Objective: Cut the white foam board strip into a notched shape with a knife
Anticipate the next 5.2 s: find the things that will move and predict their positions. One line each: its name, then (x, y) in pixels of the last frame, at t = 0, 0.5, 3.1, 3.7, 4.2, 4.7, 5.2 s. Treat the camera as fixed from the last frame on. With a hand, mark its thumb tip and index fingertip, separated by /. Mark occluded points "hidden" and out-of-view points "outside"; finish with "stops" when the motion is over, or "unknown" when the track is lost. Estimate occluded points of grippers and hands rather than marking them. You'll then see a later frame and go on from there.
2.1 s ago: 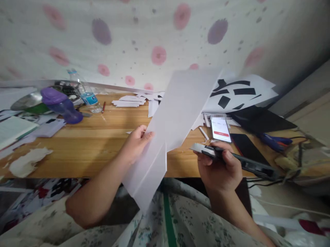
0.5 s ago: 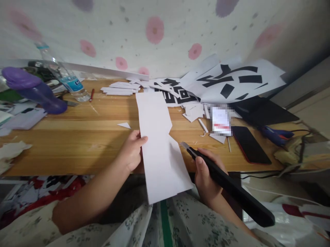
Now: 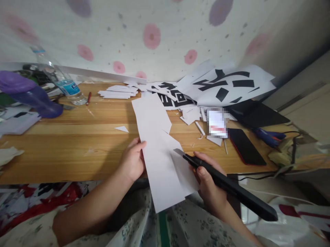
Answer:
long white foam board strip: (158, 151) (151, 144) (132, 149) (152, 146) (153, 155) (154, 164) (148, 166)
black utility knife: (224, 183) (216, 182) (174, 199) (192, 163) (176, 151) (175, 153) (175, 159)
trapezoid white foam offcut: hidden (169, 149) (181, 131) stops
left hand: (149, 142)/(147, 138) (144, 142)/(145, 134) (129, 139)/(131, 138) (148, 134)/(149, 135) (145, 139)/(155, 139) (144, 148)/(157, 144) (136, 146)/(153, 143)
right hand: (198, 167)/(195, 155) (200, 179)/(189, 163) (194, 236)/(164, 175) (192, 168)/(182, 156) (175, 158)/(170, 148) (173, 157)/(169, 146) (171, 161)/(165, 147)

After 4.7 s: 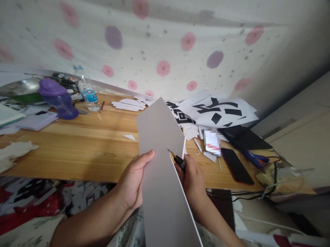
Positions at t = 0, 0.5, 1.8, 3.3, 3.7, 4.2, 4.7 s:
long white foam board strip: (162, 168) (158, 168) (158, 164) (142, 143) (150, 139) (152, 134) (159, 137)
black utility knife: (179, 161) (180, 165) (185, 163) (186, 162) (185, 157) (182, 149) (198, 156)
left hand: (155, 153)/(166, 152) (151, 151)/(163, 150) (150, 149)/(160, 150) (141, 140)/(140, 139) (151, 135)/(151, 131) (153, 131)/(151, 127) (160, 136)/(158, 134)
right hand: (177, 164)/(174, 155) (175, 167)/(172, 154) (181, 163)/(179, 149) (184, 166)/(180, 154) (183, 159)/(183, 151) (183, 152)/(181, 145) (175, 139)/(176, 128)

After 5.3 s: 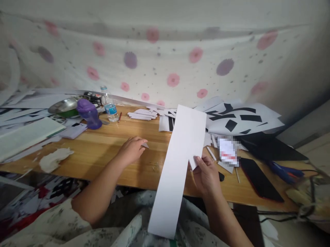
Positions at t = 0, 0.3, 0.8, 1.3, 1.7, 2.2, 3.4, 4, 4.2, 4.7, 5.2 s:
long white foam board strip: (178, 161) (168, 170) (163, 144) (154, 140) (154, 143) hidden (154, 165) (168, 156) (171, 155) (122, 128) (127, 140)
black utility knife: (221, 176) (221, 176) (221, 176) (221, 176) (221, 176) (198, 159) (227, 178) (201, 171) (207, 173) (182, 182) (171, 175)
trapezoid white foam offcut: (194, 153) (194, 153) (194, 153) (194, 153) (194, 153) (194, 153) (194, 153) (196, 155) (197, 159) (169, 177) (155, 161)
left hand: (144, 147)/(147, 142) (154, 156)/(153, 150) (161, 140)/(156, 140) (153, 135)/(151, 137) (157, 136)/(154, 143) unknown
right hand: (196, 156)/(197, 155) (188, 160)/(187, 160) (175, 171)/(172, 168) (172, 172)/(168, 174) (194, 166)/(189, 160) (201, 164)/(198, 156) (211, 171)/(218, 162) (200, 169)/(198, 160) (201, 170)/(202, 160) (177, 183)/(177, 171) (164, 177)/(164, 166)

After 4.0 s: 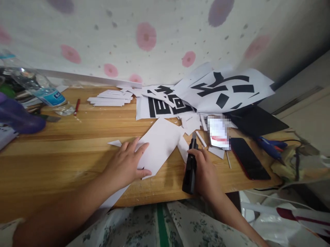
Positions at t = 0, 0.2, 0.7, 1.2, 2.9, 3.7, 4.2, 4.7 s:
long white foam board strip: (150, 152) (154, 151) (53, 136) (66, 157) hidden (150, 154) (150, 159) (153, 150)
black utility knife: (191, 166) (198, 168) (172, 188) (156, 188) (213, 179) (220, 189) (220, 186) (206, 181)
trapezoid white foam offcut: (184, 149) (186, 154) (150, 189) (127, 174) hidden (92, 151) stops
left hand: (147, 172)/(147, 145) (149, 182)/(152, 149) (65, 149)/(58, 124) (65, 179)/(65, 146) unknown
right hand: (189, 163)/(186, 152) (190, 163)/(191, 152) (163, 188)/(162, 175) (144, 189)/(141, 176) (201, 169)/(211, 161) (198, 174)/(208, 172) (193, 170)/(194, 156) (176, 164)/(174, 158)

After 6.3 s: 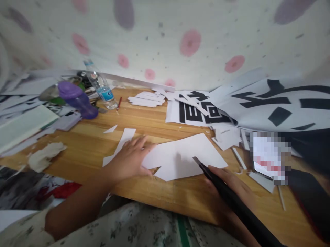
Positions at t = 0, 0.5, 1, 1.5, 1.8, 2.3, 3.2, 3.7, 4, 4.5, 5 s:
long white foam board strip: (162, 159) (163, 154) (164, 149) (163, 145) (161, 146) (181, 163) (135, 129) (171, 143) (178, 152) (173, 153) (162, 153)
black utility knife: (232, 200) (255, 225) (260, 226) (261, 227) (251, 214) (261, 226) (164, 183) (211, 201) (216, 206) (217, 205) (253, 199)
trapezoid white foam offcut: (124, 141) (124, 141) (124, 141) (124, 141) (124, 141) (129, 152) (137, 173) (202, 176) (205, 182) (204, 180) (202, 181)
right hand: (207, 179)/(208, 169) (218, 186)/(220, 174) (218, 188)/(224, 176) (220, 185)/(223, 175) (220, 185)/(222, 175) (219, 183)/(222, 173) (163, 175)/(157, 171) (203, 191)/(208, 176) (206, 194)/(208, 178) (207, 195)/(209, 180) (218, 171)/(211, 154)

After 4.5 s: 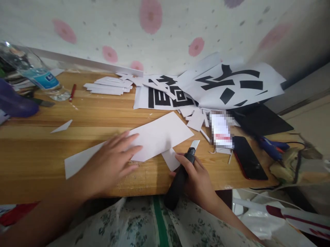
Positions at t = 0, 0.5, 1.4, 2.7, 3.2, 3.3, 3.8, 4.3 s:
long white foam board strip: (142, 141) (132, 143) stops
black utility knife: (182, 176) (204, 165) (197, 160) (193, 159) (195, 162) (196, 163) (190, 167) (190, 169)
left hand: (136, 162)/(140, 149) (158, 166)/(160, 148) (156, 159)/(163, 149) (155, 158)/(162, 149) stops
right hand: (175, 171)/(175, 158) (179, 148)/(176, 135) (171, 146)/(169, 137) (170, 146)/(167, 138) (170, 145)/(168, 140) (170, 146)/(168, 141) (168, 148)/(165, 142) (169, 149)/(166, 143)

